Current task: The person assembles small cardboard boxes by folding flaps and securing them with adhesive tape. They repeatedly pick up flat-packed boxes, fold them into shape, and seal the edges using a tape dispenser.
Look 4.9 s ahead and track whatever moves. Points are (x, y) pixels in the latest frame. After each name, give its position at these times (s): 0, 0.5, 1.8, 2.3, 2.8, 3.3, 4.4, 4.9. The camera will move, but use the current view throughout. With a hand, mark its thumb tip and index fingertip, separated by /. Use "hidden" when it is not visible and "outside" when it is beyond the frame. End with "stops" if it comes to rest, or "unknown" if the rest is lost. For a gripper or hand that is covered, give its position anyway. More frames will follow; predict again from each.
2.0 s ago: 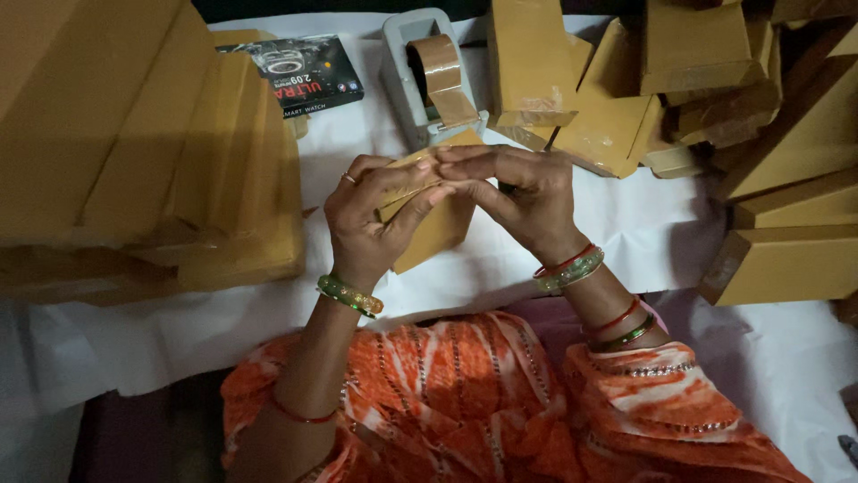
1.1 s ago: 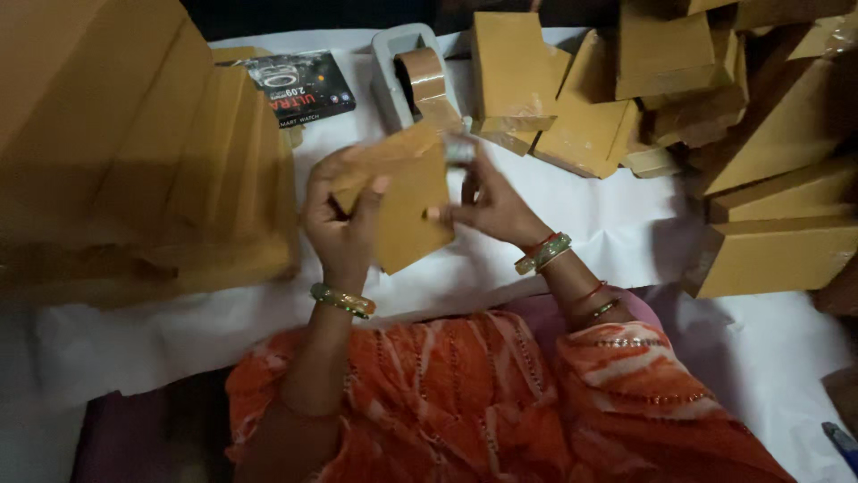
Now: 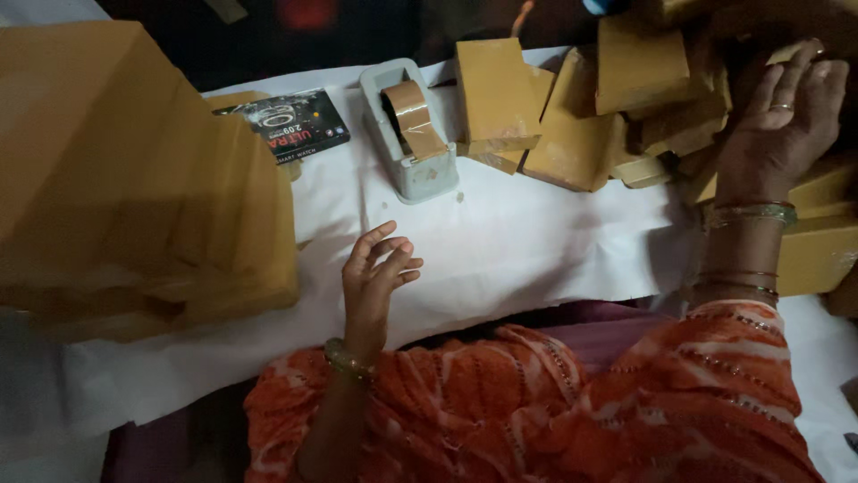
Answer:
brown cardboard box with flaps: (574, 131) (574, 131) (574, 131) (574, 131) (567, 122) (623, 107) (566, 101) (553, 109)
open-ended cardboard box: (690, 87) (690, 87) (690, 87) (678, 70) (653, 96) stops
left hand: (404, 246)/(395, 226) (420, 248)/(404, 226) (417, 241)/(404, 217) (417, 240)/(403, 214) (416, 242)/(401, 219) (415, 243)/(403, 221) (419, 248)/(409, 225) (420, 253)/(411, 230)
right hand: (814, 83)/(843, 63) (583, 162)/(614, 162) (584, 166)/(622, 145) (681, 102)/(682, 95) (573, 142)/(607, 134) (655, 120)/(667, 113) (529, 212)/(539, 166) (642, 159)/(653, 155)

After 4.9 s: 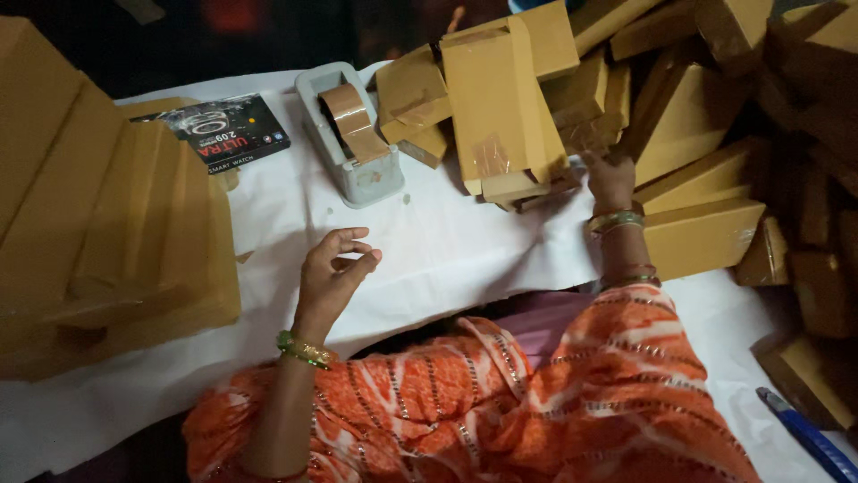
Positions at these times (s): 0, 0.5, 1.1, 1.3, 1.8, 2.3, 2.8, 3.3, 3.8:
brown cardboard box with flaps: (496, 105) (496, 105) (496, 105) (496, 105) (496, 105) (495, 88) (559, 82) (551, 86) (585, 66)
flattened cardboard box: (536, 192) (536, 192) (536, 192) (536, 192) (536, 192) (529, 142) (573, 38) (504, 85) (504, 85)
open-ended cardboard box: (579, 91) (602, 60) (589, 95) (589, 95) (589, 95) (589, 95) hidden hidden hidden
long closed cardboard box: (700, 239) (700, 239) (700, 239) (721, 235) (715, 244) stops
long closed cardboard box: (697, 177) (697, 177) (697, 177) (727, 183) (721, 197) stops
long closed cardboard box: (684, 121) (684, 121) (700, 121) (733, 133) (734, 156) stops
right hand: (585, 148)/(595, 143) (583, 100)/(585, 78) (602, 127)/(610, 125) (655, 131)/(698, 115) (537, 137)/(549, 139) (509, 130)/(532, 98) (528, 141)/(533, 112) (599, 114)/(635, 115) (627, 110)/(638, 98)

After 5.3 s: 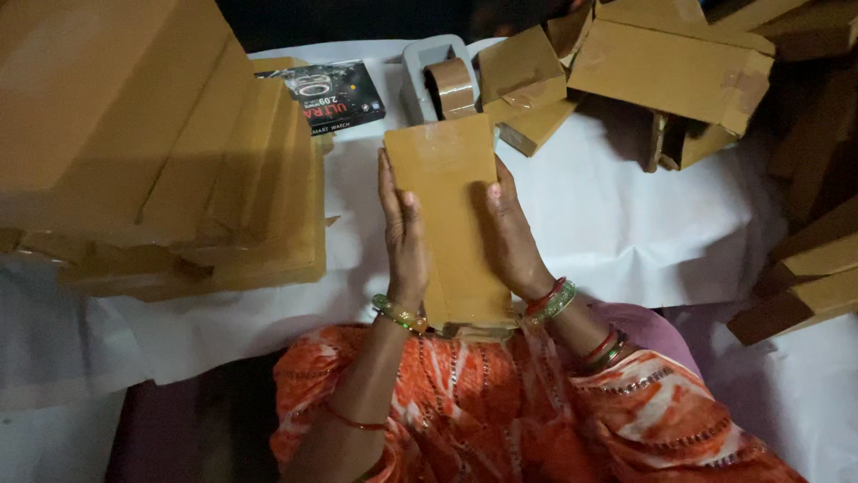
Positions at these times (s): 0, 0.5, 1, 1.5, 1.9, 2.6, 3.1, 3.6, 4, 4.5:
brown cardboard box with flaps: (450, 221) (444, 243) (447, 234) (447, 223) (461, 227) (468, 242) (445, 230) (452, 240) (454, 241) (459, 237)
left hand: (408, 193)/(384, 155) (445, 218)/(434, 173) (411, 188)/(387, 152) (450, 193)/(389, 137) (481, 216)/(422, 139) (479, 219)/(442, 177) (432, 185)/(390, 155) (428, 178)/(413, 158) (432, 179)/(385, 137) (451, 195)/(412, 138)
right hand: (496, 187)/(482, 150) (455, 200)/(443, 153) (469, 183)/(489, 134) (467, 192)/(504, 137) (516, 167)/(538, 130) (552, 142)/(516, 142) (453, 210)/(495, 129) (478, 184)/(481, 161) (482, 183)/(497, 123) (511, 160)/(498, 153)

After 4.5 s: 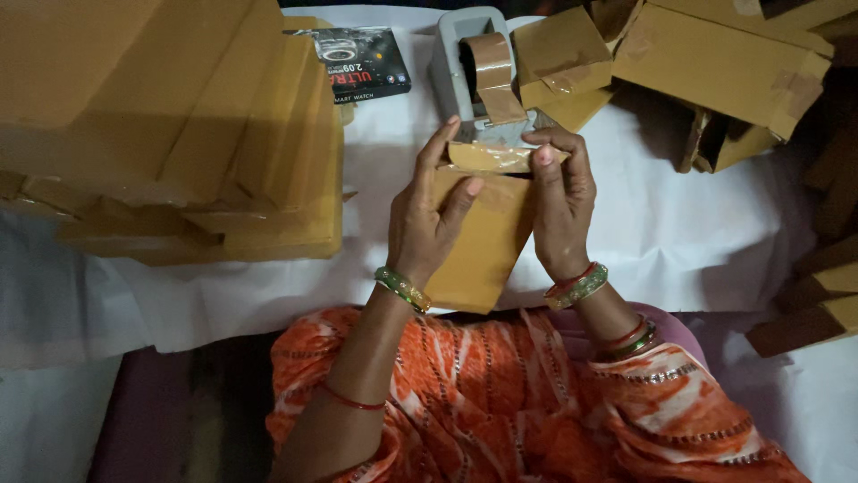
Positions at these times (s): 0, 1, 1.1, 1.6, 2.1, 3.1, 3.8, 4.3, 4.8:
brown cardboard box with flaps: (483, 228) (462, 240) (464, 246) (461, 273) (471, 174) (477, 193) (477, 197) (478, 202) (471, 203)
left hand: (481, 184)/(446, 121) (452, 169)/(434, 151) (452, 168)/(436, 155) (424, 191)/(433, 205) (436, 179)/(404, 128) (433, 171)/(434, 162) (434, 181)/(435, 156) (440, 182)/(437, 144) (443, 180)/(444, 162)
right hand: (546, 152)/(532, 144) (484, 199)/(487, 160) (487, 186)/(488, 157) (485, 276)/(465, 215) (486, 218)/(482, 192) (533, 159)/(518, 113) (527, 158)/(522, 135) (514, 161)/(516, 144) (510, 171)/(507, 158)

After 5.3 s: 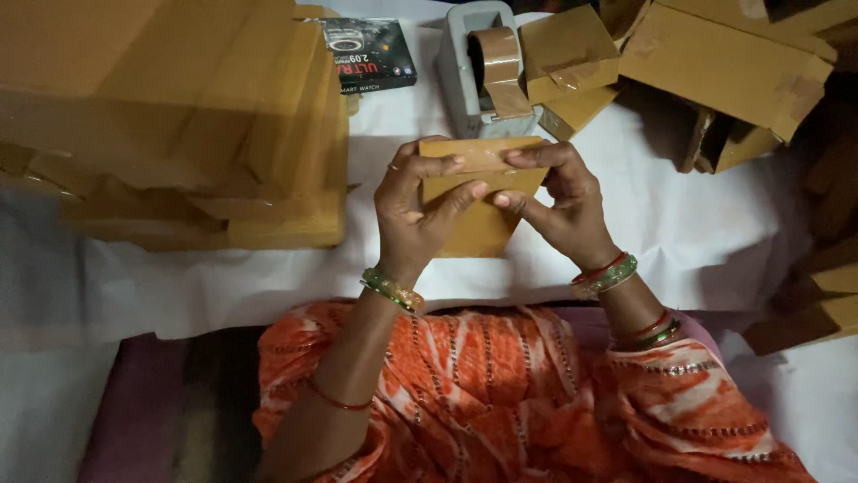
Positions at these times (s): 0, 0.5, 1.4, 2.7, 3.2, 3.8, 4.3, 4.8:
brown cardboard box with flaps: (479, 196) (487, 192) (492, 198) (497, 196) (487, 189) stops
strip of brown tape: hidden hidden (507, 93) (561, 122) (493, 189) (493, 184) stops
left hand: (483, 185)/(453, 166) (487, 188)/(463, 173) (505, 216)/(471, 199) (511, 214)/(470, 195) (508, 236)/(470, 180) (493, 195)/(462, 191) (473, 187)/(462, 170) (492, 197)/(470, 183)
right hand: (502, 200)/(520, 163) (574, 158)/(542, 148) (517, 87)/(517, 99) (564, 123)/(575, 128) (526, 206)/(530, 198) (513, 195)/(607, 99) (495, 206)/(485, 173) (515, 191)/(509, 175)

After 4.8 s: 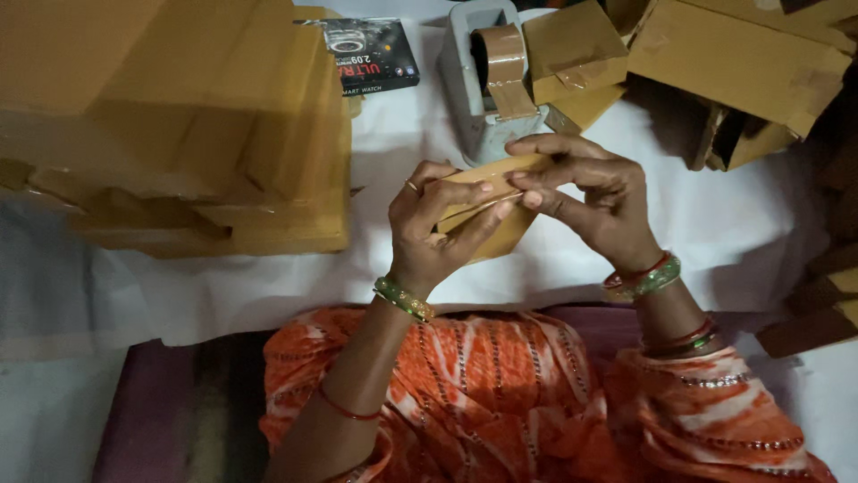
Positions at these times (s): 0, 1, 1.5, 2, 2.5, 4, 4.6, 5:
brown cardboard box with flaps: (496, 204) (460, 191) (503, 190) (486, 181) (497, 172) (502, 175) (494, 171) (487, 171)
strip of brown tape: hidden hidden hidden hidden hidden (521, 114) (586, 122) (493, 172)
left hand: (503, 205)/(481, 191) (428, 163)/(409, 145) (430, 191)/(426, 204) (504, 188)/(490, 151) (498, 178)/(492, 160) (502, 188)/(494, 169) (487, 174)/(488, 151) (482, 189)/(489, 148)
right hand: (527, 199)/(521, 183) (504, 223)/(529, 120) (547, 192)/(542, 165) (517, 190)/(525, 137) (572, 119)/(553, 99) (522, 131)/(537, 128) (590, 129)/(593, 126) (504, 191)/(514, 178)

